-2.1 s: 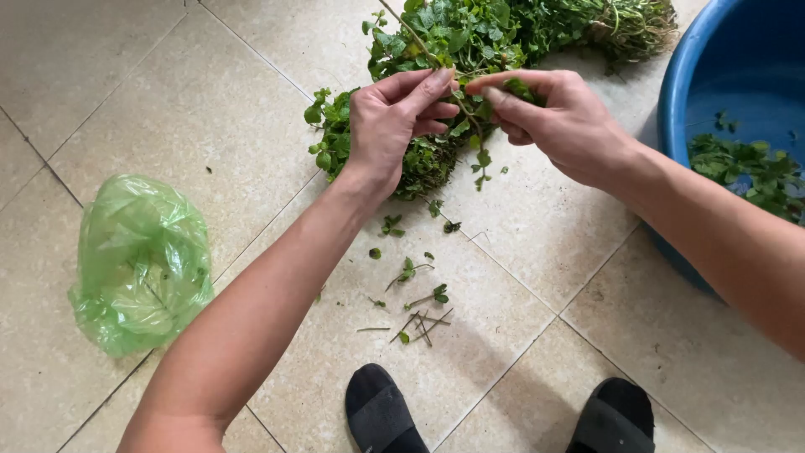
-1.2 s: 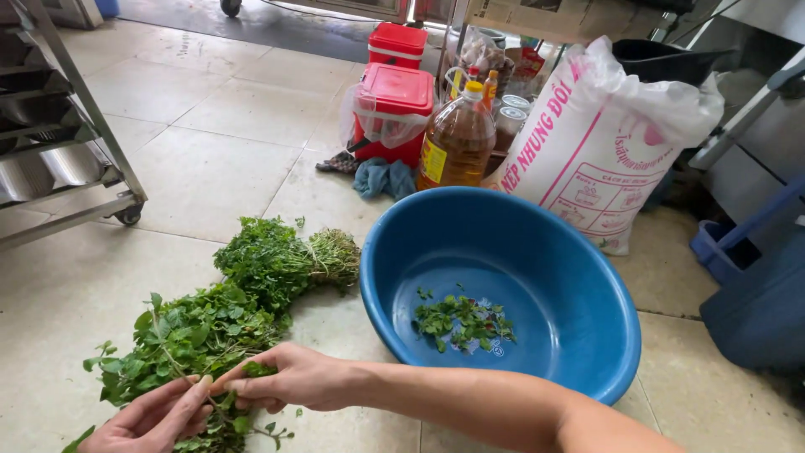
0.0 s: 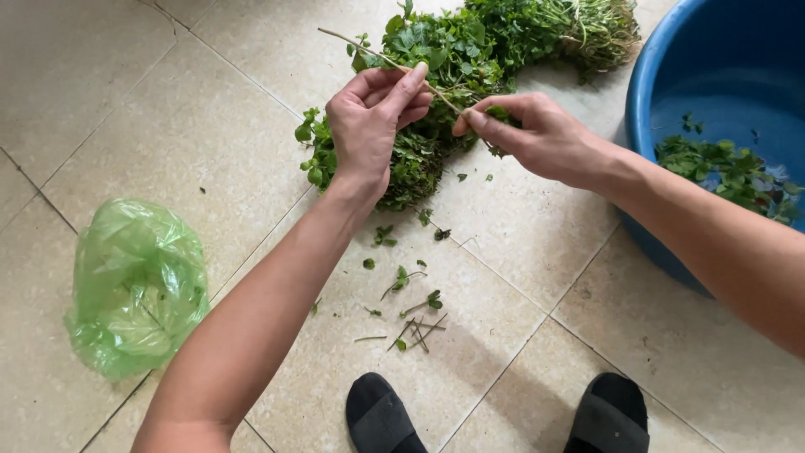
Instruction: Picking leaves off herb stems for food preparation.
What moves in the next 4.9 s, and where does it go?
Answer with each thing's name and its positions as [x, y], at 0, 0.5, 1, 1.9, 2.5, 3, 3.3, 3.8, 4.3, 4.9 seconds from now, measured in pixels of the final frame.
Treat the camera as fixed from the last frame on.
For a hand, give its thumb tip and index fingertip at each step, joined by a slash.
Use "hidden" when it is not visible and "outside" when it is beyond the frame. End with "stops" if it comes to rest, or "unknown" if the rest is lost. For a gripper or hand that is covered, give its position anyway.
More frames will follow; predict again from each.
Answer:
long thin herb stem: [409, 73] [445, 219] [471, 319] stops
short herb sprig: hidden hidden hidden [464, 109] [468, 88] [459, 85] [431, 267] [436, 301] stops
small herb sprig: hidden hidden hidden hidden hidden hidden hidden hidden [444, 110] [468, 95]
handful of picked herb leaves: [501, 117] [550, 112] [556, 108] [511, 89] [503, 102] [507, 101] [531, 109] [534, 109] [534, 105] [517, 101]
left hand: [416, 74]/[413, 73] [438, 286]/[442, 275] [413, 166]/[412, 176] [446, 58]/[443, 68] [446, 42]/[446, 49] [438, 68]/[441, 68] [435, 255]/[436, 255] [427, 154]/[426, 152] [434, 94]/[431, 105] [456, 73]/[460, 85]
right hand: [467, 121]/[456, 136] [537, 69]/[529, 90] [525, 80]/[512, 101] [466, 95]/[460, 85] [478, 91]/[458, 111] [491, 84]/[482, 107] [515, 71]/[510, 96] [502, 94]/[490, 111] [498, 91]/[498, 114] [477, 108]/[474, 118]

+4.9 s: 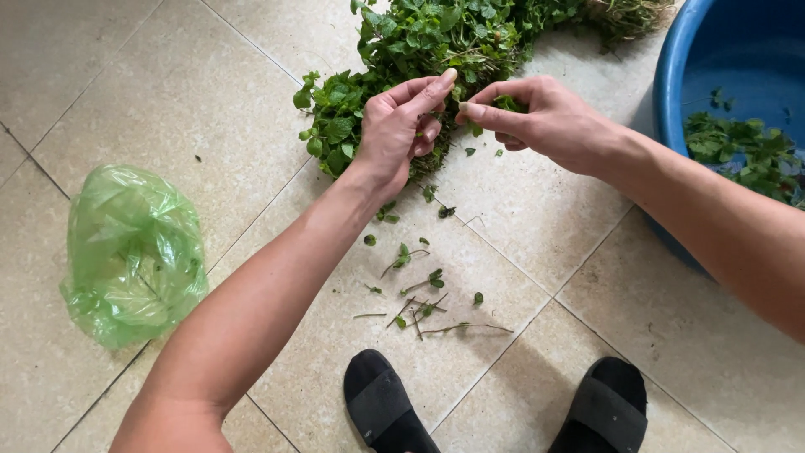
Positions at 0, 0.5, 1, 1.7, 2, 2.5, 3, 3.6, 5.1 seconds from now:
small herb sprig: [458, 101] [473, 127] hidden hidden hidden hidden hidden hidden hidden
curved leafy herb sprig: hidden hidden hidden [428, 143] [449, 122] [467, 93] hidden hidden hidden
small herb sprig: hidden hidden hidden hidden hidden hidden hidden [429, 304] [454, 117]
handful of picked herb leaves: [507, 106] [514, 109] [520, 113] [520, 117] [508, 109] [510, 113] [531, 119] [525, 137] [504, 132]
left hand: [445, 79]/[449, 90] [460, 121]/[462, 127] [415, 204]/[415, 214] [411, 82]/[412, 84] [421, 59]/[423, 68] [430, 67]/[436, 59] [434, 257]/[436, 241] [428, 306]/[428, 302] [428, 81]/[431, 85]
right hand: [467, 114]/[464, 123] [491, 86]/[485, 106] [492, 103]/[484, 118] [489, 112]/[474, 123] [464, 123]/[453, 117] [486, 112]/[480, 121] [505, 77]/[506, 100] [495, 102]/[503, 123] [463, 126]/[465, 126]

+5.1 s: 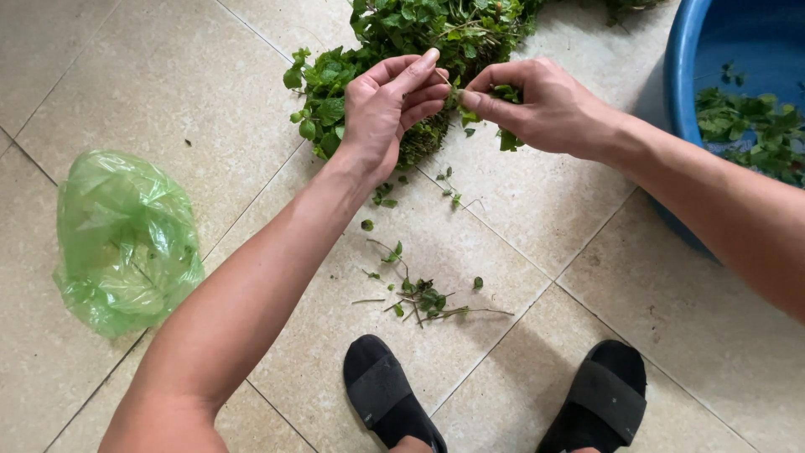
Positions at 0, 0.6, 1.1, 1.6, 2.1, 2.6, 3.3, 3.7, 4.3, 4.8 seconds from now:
small herb sprig: [454, 96] [421, 254] hidden hidden hidden hidden hidden hidden hidden hidden
tiny herb sprig: [445, 176] [445, 176] [446, 183] [446, 188] [468, 160] [472, 196] hidden hidden hidden hidden
leafy herb sprig: hidden hidden hidden hidden hidden hidden hidden [409, 110] [386, 83] [395, 79]
handful of picked herb leaves: [507, 111] [519, 126] [525, 127] [527, 131] [504, 158] [502, 156] [525, 141] [526, 140] [528, 141] [508, 116]
left hand: [426, 56]/[430, 60] [422, 242]/[415, 244] [427, 179]/[436, 183] [431, 187]/[426, 191] [462, 170]/[461, 163] [469, 185]/[476, 183] [398, 129]/[399, 138] [402, 110]/[400, 111] [382, 38]/[370, 13] [395, 28]/[393, 14]
right hand: [464, 105]/[465, 105] [491, 88]/[495, 111] [493, 98]/[499, 121] [496, 102]/[493, 121] [479, 159]/[479, 158] [486, 160]/[488, 156] [485, 117]/[506, 150] [486, 118]/[506, 149] [488, 122]/[500, 151] [471, 92]/[454, 104]

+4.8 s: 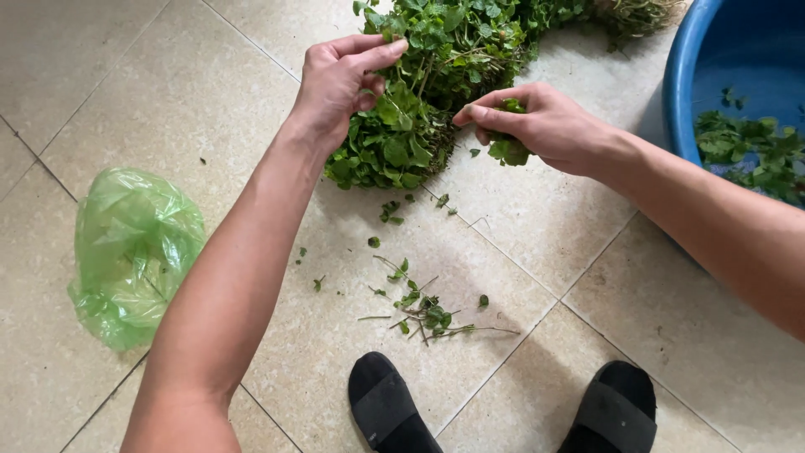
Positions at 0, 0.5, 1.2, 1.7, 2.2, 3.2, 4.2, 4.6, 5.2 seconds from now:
leafy herb sprig: [400, 101] [460, 84] [453, 150] [459, 142] [448, 114] [462, 94] [436, 262] stops
long pale herb sprig: hidden hidden hidden hidden hidden hidden [424, 73] [352, 29] [467, 86]
handful of picked herb leaves: [508, 136] [510, 102] [513, 121] [526, 126] [517, 123] [515, 123] [540, 116] [539, 119] [520, 102]
left hand: [401, 54]/[398, 42] [458, 109]/[447, 29] [468, 142]/[455, 60] [466, 137]/[468, 75] [451, 88]/[444, 83] [454, 70]/[453, 64] [408, 75]/[405, 57] outside [448, 37]/[447, 35]
right hand: [473, 113]/[457, 124] [478, 65]/[456, 69] [468, 123]/[463, 123] [485, 139]/[484, 137] [475, 106]/[454, 114] [472, 103]/[459, 119] [505, 86]/[510, 110] [497, 90]/[505, 117] [476, 84]/[465, 98]

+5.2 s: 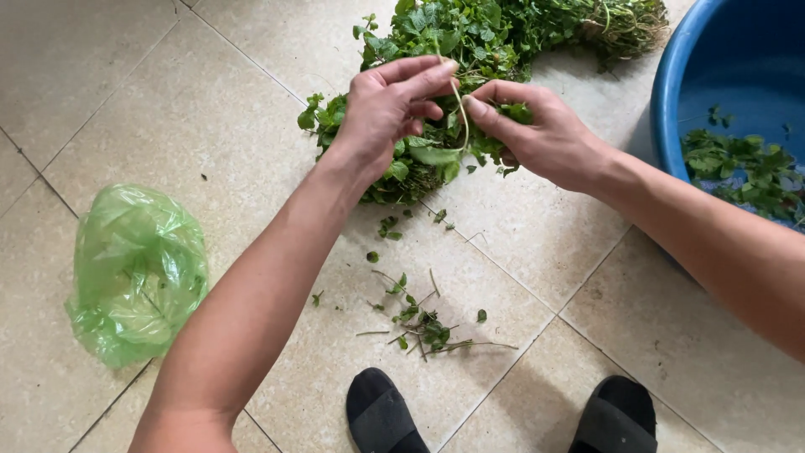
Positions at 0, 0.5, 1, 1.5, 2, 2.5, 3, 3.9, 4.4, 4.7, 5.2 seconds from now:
long pale herb sprig: [463, 113] [448, 112] [464, 101] [460, 87] hidden hidden hidden hidden hidden hidden hidden
thick herb stem with large leaves: hidden hidden hidden hidden [420, 104] [428, 98] [466, 135] [471, 124] [469, 127] [441, 113] [449, 106]
handful of picked herb leaves: [513, 128] [534, 110] [504, 132] [509, 128] [535, 132] [531, 135] [528, 120] [540, 136] [544, 120] [541, 117] [493, 152]
left hand: [445, 69]/[444, 67] [449, 91]/[441, 78] [457, 92]/[455, 80] [448, 78]/[443, 72] [414, 168]/[410, 176] [394, 116]/[402, 117] [463, 134]/[470, 128] [446, 147]/[449, 139] [450, 161]/[451, 154] [437, 142]/[436, 133] [454, 106]/[445, 106]
right hand: [471, 112]/[461, 124] [507, 63]/[500, 98] [475, 112]/[474, 126] [482, 106]/[471, 122] [519, 91]/[509, 113] [517, 94]/[504, 114] [488, 90]/[470, 87] [501, 147]/[497, 142] [504, 92]/[483, 89] [503, 102]/[514, 116] [463, 134]/[459, 131]

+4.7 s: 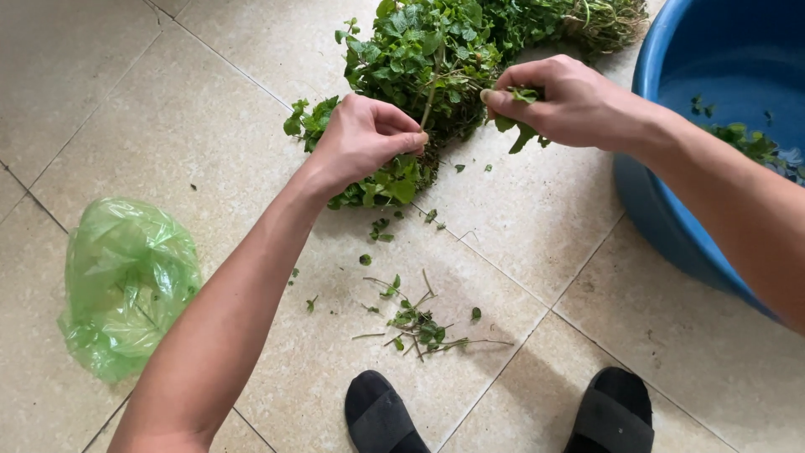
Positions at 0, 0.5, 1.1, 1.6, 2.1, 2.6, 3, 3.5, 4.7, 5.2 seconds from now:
thick herb stem with large leaves: [425, 116] [432, 109] [435, 92] [427, 86] [424, 77] [423, 83] [434, 83] [429, 72] [422, 77] hidden
handful of picked herb leaves: [521, 116] [474, 152] [481, 142] [468, 135] [495, 116] [769, 151] stops
left hand: [422, 144]/[421, 136] [437, 108]/[429, 108] [438, 100]/[431, 93] [436, 94]/[428, 91] [433, 82]/[431, 73] [417, 75]/[417, 72] [430, 71]/[430, 71] [426, 63]/[426, 60] [441, 74]/[437, 73] [415, 293]/[415, 280]
right hand: [485, 102]/[498, 116] [447, 136]/[444, 132] [472, 121]/[458, 122] [450, 121]/[449, 127] [487, 95]/[477, 112] [734, 44]/[734, 33] [505, 117]/[497, 94] [494, 124]/[496, 106] [478, 99]/[477, 89] [531, 66]/[522, 94]

